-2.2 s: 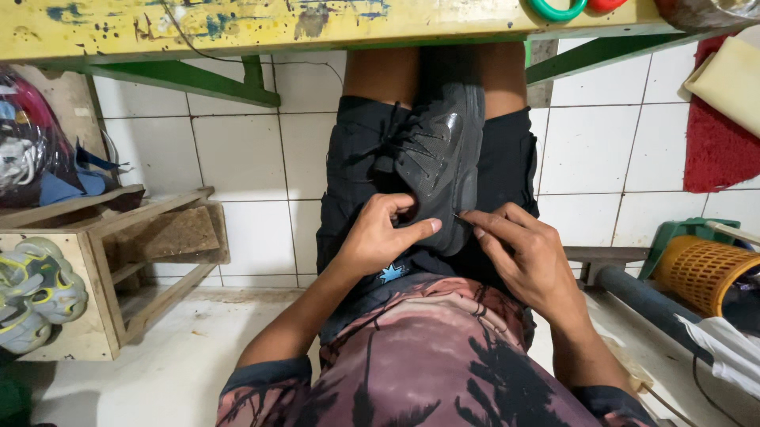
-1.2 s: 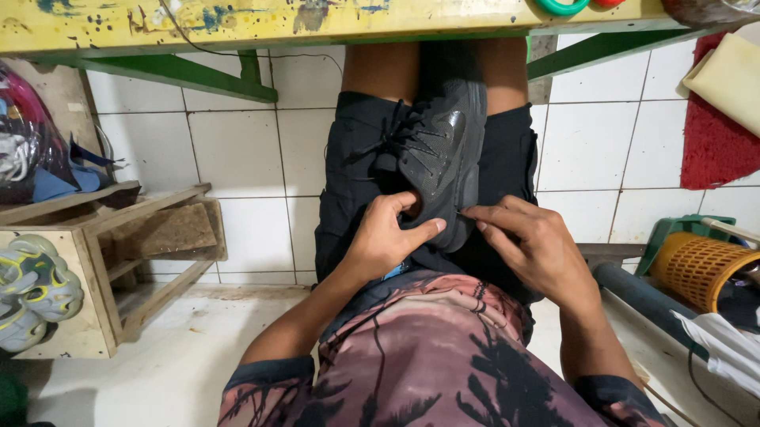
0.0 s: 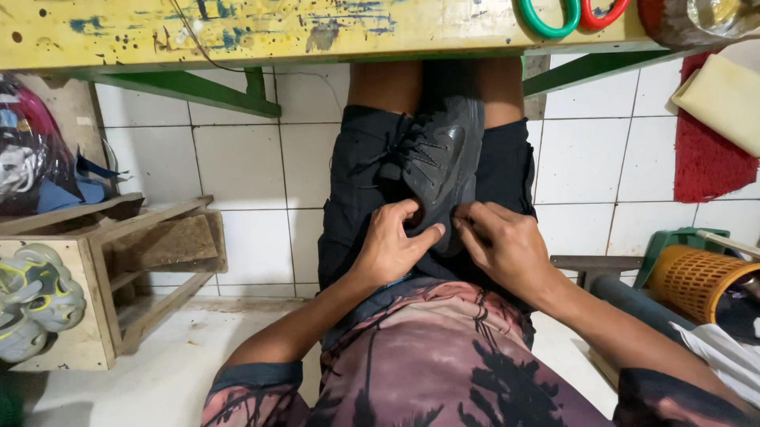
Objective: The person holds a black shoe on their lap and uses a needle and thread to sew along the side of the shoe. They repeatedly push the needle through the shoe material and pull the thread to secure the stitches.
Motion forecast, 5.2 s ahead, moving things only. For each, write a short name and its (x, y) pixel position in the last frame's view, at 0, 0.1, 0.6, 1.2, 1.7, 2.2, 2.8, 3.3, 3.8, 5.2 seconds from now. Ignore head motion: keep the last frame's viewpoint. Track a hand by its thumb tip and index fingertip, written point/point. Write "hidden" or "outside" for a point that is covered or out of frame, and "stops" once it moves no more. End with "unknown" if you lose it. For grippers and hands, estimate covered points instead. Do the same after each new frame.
black lace-up shoe: (443, 168) (443, 170) (448, 166) (468, 152) (466, 149) (441, 163) (445, 165) (446, 167) (455, 171) (451, 173)
stitching needle (awl): (456, 217) (456, 218) (481, 211) hidden hidden hidden hidden hidden (494, 203) (493, 194)
left hand: (438, 226)/(419, 235) (437, 227)/(418, 235) (452, 233)/(455, 212) (480, 229)/(483, 194) (469, 214)/(476, 193) (432, 220)/(428, 226) (435, 202)/(441, 206) (436, 213)/(438, 215) (440, 207)/(448, 206) (429, 199)/(422, 216)
right hand: (458, 224)/(455, 219) (457, 224)/(455, 219) (495, 220)/(495, 216) (526, 206)/(507, 199) (523, 208)/(509, 198) (490, 209)/(484, 208) (489, 211)/(481, 207) (479, 222)/(478, 221) (510, 205)/(526, 194) (496, 204)/(495, 198)

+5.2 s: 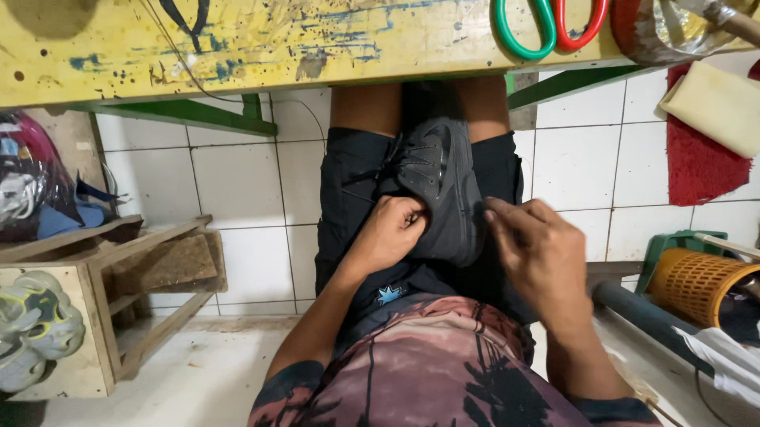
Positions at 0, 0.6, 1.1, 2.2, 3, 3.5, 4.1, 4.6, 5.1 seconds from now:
stitching needle (awl): (482, 208) (484, 234) hidden hidden hidden hidden hidden (459, 229) (461, 227)
thin dark sewing thread: (294, 102) (300, 90) (296, 102) (293, 102) (306, 107) stops
left hand: (421, 214)/(415, 231) (417, 217)/(405, 232) (417, 219)/(404, 232) (397, 215)/(405, 208) (421, 226)/(424, 229) (423, 227)/(414, 234) (440, 248)/(400, 237) (430, 247)/(421, 241) (433, 248)/(423, 241)
right hand: (486, 218)/(484, 212) (507, 248)/(507, 260) unknown

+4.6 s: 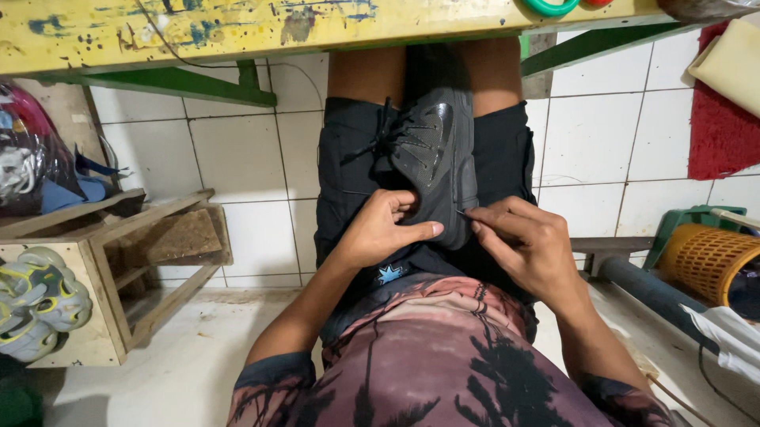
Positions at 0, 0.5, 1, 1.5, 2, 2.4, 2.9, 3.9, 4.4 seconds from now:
thin dark sewing thread: (294, 66) (294, 66) (294, 66) (294, 66) (294, 66) (265, 80) (211, 76) (221, 91) (221, 94)
left hand: (432, 230)/(423, 223) (435, 230)/(425, 223) (441, 230)/(425, 225) (443, 227)/(427, 222) (442, 225)/(425, 225) (410, 197)/(410, 183) (405, 214)/(402, 217) (420, 212)/(406, 220) (411, 217)/(430, 215)
right hand: (469, 225)/(461, 217) (474, 220)/(464, 214) (476, 220)/(465, 216) (466, 223)/(469, 219) (457, 219)/(462, 215) (475, 224)/(473, 215) (476, 221)/(469, 211) (469, 227)/(472, 220) (470, 226)/(478, 228)

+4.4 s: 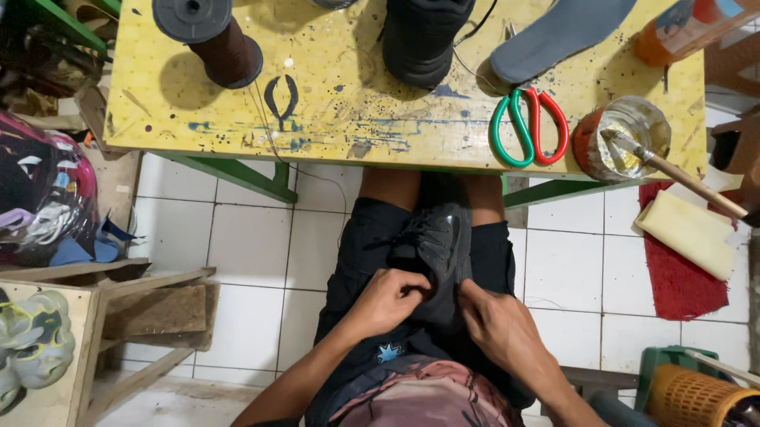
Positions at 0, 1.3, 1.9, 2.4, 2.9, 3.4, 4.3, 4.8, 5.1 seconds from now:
thin dark sewing thread: (321, 179) (335, 184) (347, 180) (335, 172) (329, 172) (320, 184) (330, 177) (340, 181) (346, 180)
left hand: (417, 294)/(431, 294) (425, 291)/(424, 293) (430, 294)/(431, 300) (431, 295)/(426, 299) (407, 277)/(405, 282) (434, 288)/(433, 291) (439, 286)/(441, 285) (435, 286)/(425, 292) (429, 279)/(418, 286)
right hand: (464, 307)/(470, 309) (476, 314)/(464, 297) (481, 306)/(467, 295) (455, 301)/(459, 299) (476, 303)/(471, 299) (467, 309)/(465, 299) (476, 294)/(490, 309) (493, 302)/(490, 307) (496, 306)/(485, 294)

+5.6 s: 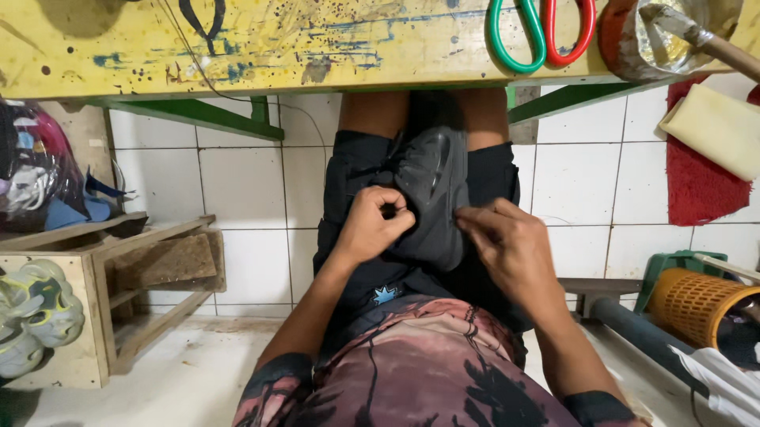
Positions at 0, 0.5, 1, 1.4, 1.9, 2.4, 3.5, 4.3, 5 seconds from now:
stitching needle (awl): (457, 217) hidden hidden hidden hidden hidden hidden hidden (456, 235)
thin dark sewing thread: (297, 109) (300, 112) (297, 159) (306, 105) (301, 122) (297, 124) (300, 130) (306, 120) (306, 120)
left hand: (412, 214)/(403, 222) (389, 217)/(376, 236) (280, 202)/(298, 207) (397, 217)/(407, 212) (375, 202)/(389, 224) (406, 225)/(404, 232) (409, 232)/(422, 226) (430, 253)/(391, 240) (427, 253)/(401, 246)
right hand: (462, 223)/(455, 218) (538, 266)/(548, 270) (679, 298)/(695, 298) (474, 248)/(480, 242) (433, 265)/(457, 217) (434, 266)/(450, 257) (443, 265)/(471, 267) (544, 226)/(539, 200) (464, 246)/(457, 242)

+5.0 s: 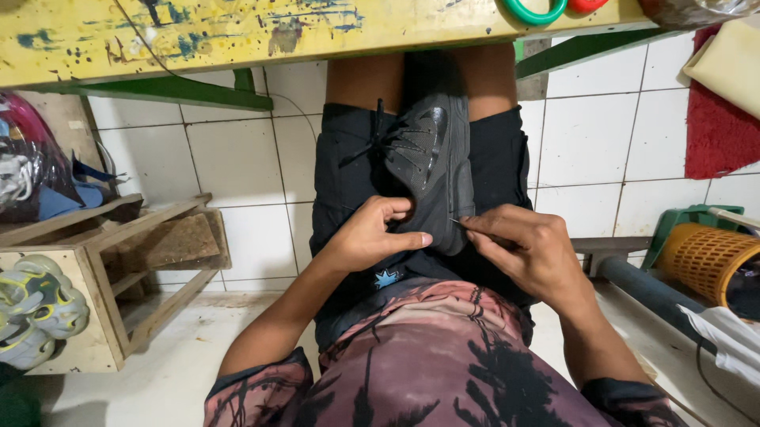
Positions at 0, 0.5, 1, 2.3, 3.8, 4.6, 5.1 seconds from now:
stitching needle (awl): (458, 222) (459, 223) hidden hidden (553, 197) (502, 215) (482, 200)
thin dark sewing thread: (285, 97) (285, 97) (285, 97) (246, 87) (266, 83) (274, 91) (275, 88)
left hand: (427, 239)/(399, 231) (429, 240)/(408, 234) (439, 238)/(415, 229) (409, 242)/(409, 249) (430, 212)/(438, 213) (414, 180)/(404, 187) (410, 187)/(406, 189)
right hand: (468, 234)/(459, 230) (473, 234)/(463, 233) (461, 236)/(466, 229) (497, 227)/(484, 219) (556, 204)/(571, 194) (508, 229)/(500, 223) (482, 205)/(477, 191)

